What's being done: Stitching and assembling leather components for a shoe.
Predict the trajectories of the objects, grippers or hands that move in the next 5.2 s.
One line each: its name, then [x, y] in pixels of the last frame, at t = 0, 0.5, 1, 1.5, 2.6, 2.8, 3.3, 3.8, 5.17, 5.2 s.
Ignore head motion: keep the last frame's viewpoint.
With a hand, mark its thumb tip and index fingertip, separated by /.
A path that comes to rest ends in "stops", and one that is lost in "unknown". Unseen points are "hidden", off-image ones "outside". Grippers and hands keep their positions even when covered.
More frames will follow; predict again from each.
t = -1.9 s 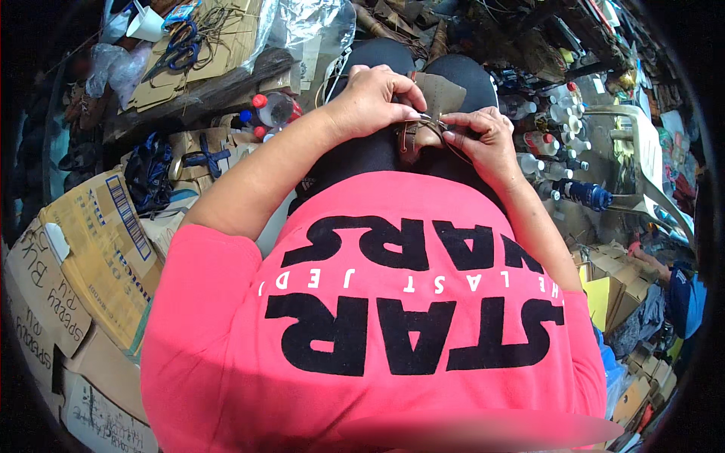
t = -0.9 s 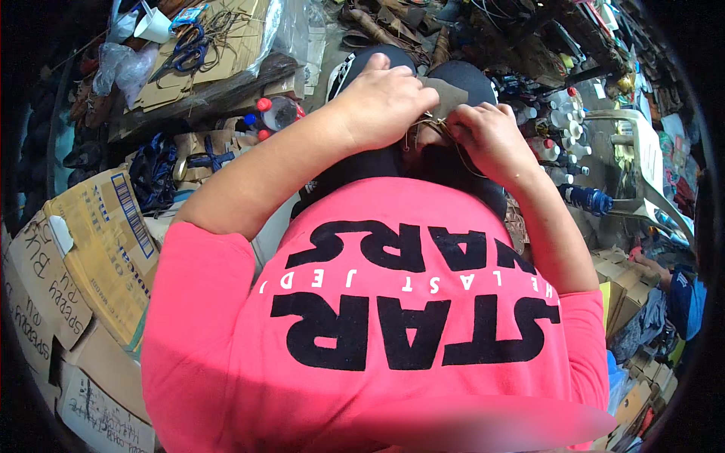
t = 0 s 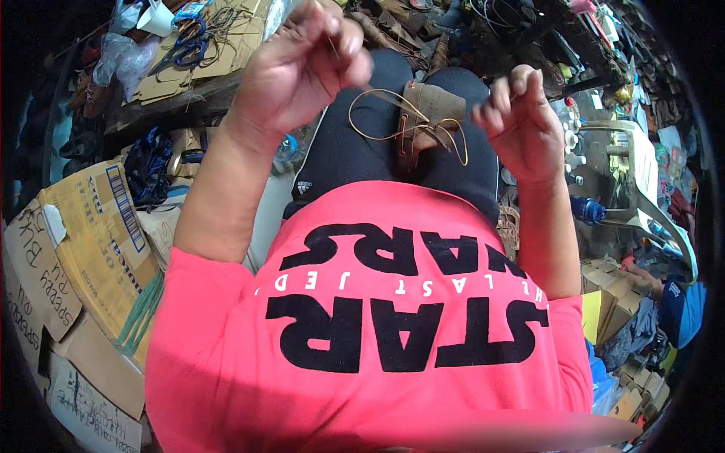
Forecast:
tan stitching thread with needles: [417, 120] [424, 121] [419, 124] [418, 126] [428, 130] [427, 129] [431, 131] [412, 117] [421, 123] [421, 124]
left hand: [323, 20]/[334, 37] [250, 88]/[254, 79] [418, 108]/[429, 79] [416, 109]/[428, 82] [422, 114]/[431, 82] [423, 116]/[430, 84] [430, 116]/[428, 82] [311, 77]/[329, 65] [397, 112]/[413, 111] [397, 113]/[412, 112]
right hand: [526, 88]/[509, 93] [555, 177]/[556, 173] [465, 142]/[464, 134] [459, 133]/[455, 124] [454, 136]/[450, 125] [450, 135]/[449, 127] [449, 137]/[453, 130] [456, 144]/[441, 130] [459, 136]/[440, 121] [459, 136]/[441, 122]

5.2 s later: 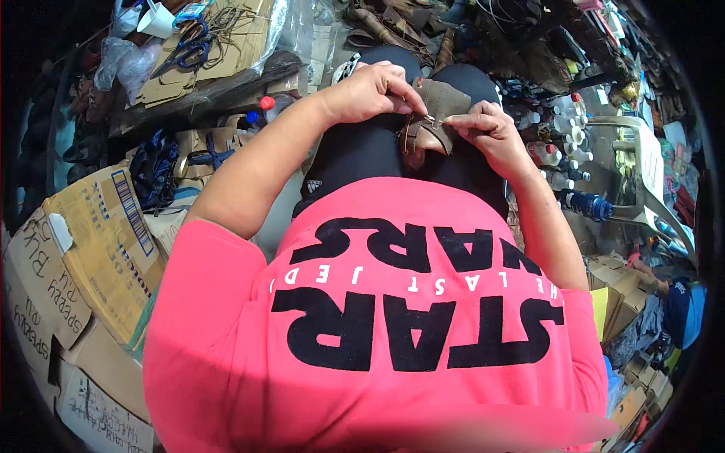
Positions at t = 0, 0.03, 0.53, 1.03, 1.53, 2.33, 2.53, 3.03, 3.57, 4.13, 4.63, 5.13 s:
left hand: [406, 112]/[422, 110] [406, 112]/[421, 111] [405, 110]/[419, 108] [408, 116]/[416, 110] [409, 115]/[416, 107] [410, 109]/[409, 104] [415, 113]/[418, 113] [387, 122]/[394, 122] [314, 2]/[345, 12] [338, 37]/[377, 52] [341, 101]/[324, 95] [259, 94]/[251, 91]
right hand: [468, 135]/[449, 120] [468, 135]/[450, 120] [462, 136]/[451, 121] [455, 134]/[448, 118] [450, 135]/[448, 119] [463, 131]/[469, 128] [460, 130]/[457, 126] [473, 143]/[466, 139] [545, 72]/[526, 69] [484, 73]/[472, 78] [519, 144]/[525, 152] [553, 178]/[561, 186]

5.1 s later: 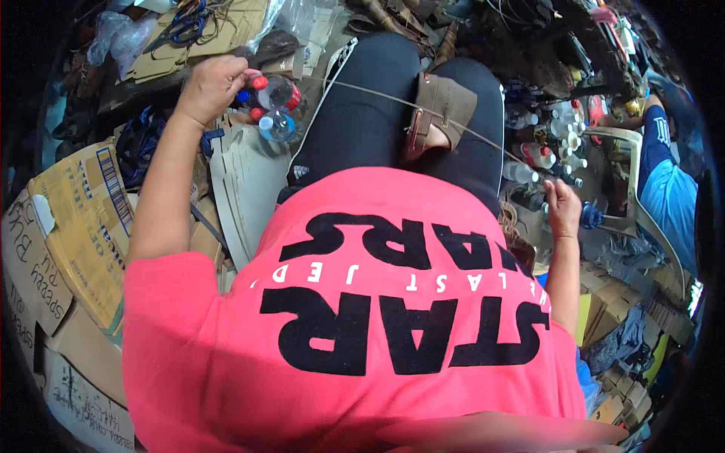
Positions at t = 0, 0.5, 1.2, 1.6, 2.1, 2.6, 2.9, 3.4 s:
brown leather shoe on a last: [441, 113] [436, 114] [448, 117] [445, 118] [443, 117] [440, 115] [421, 110] [421, 110]
tan stitching thread with needles: [435, 116] [430, 113] [450, 120] [448, 120] [445, 118] [442, 116] [453, 121] [453, 121]
left hand: [252, 73]/[244, 69] [416, 100]/[441, 71] [436, 106]/[448, 78] [434, 108]/[448, 78] [433, 106]/[445, 77] [432, 105]/[444, 76] [405, 61]/[424, 42] [404, 71]/[423, 36]
right hand: [546, 182]/[553, 190] [466, 111]/[484, 70] [487, 148]/[483, 137] [476, 131]/[474, 123] [470, 132]/[465, 123] [453, 128]/[462, 122] [535, 146]/[538, 142] [515, 122]/[529, 110]

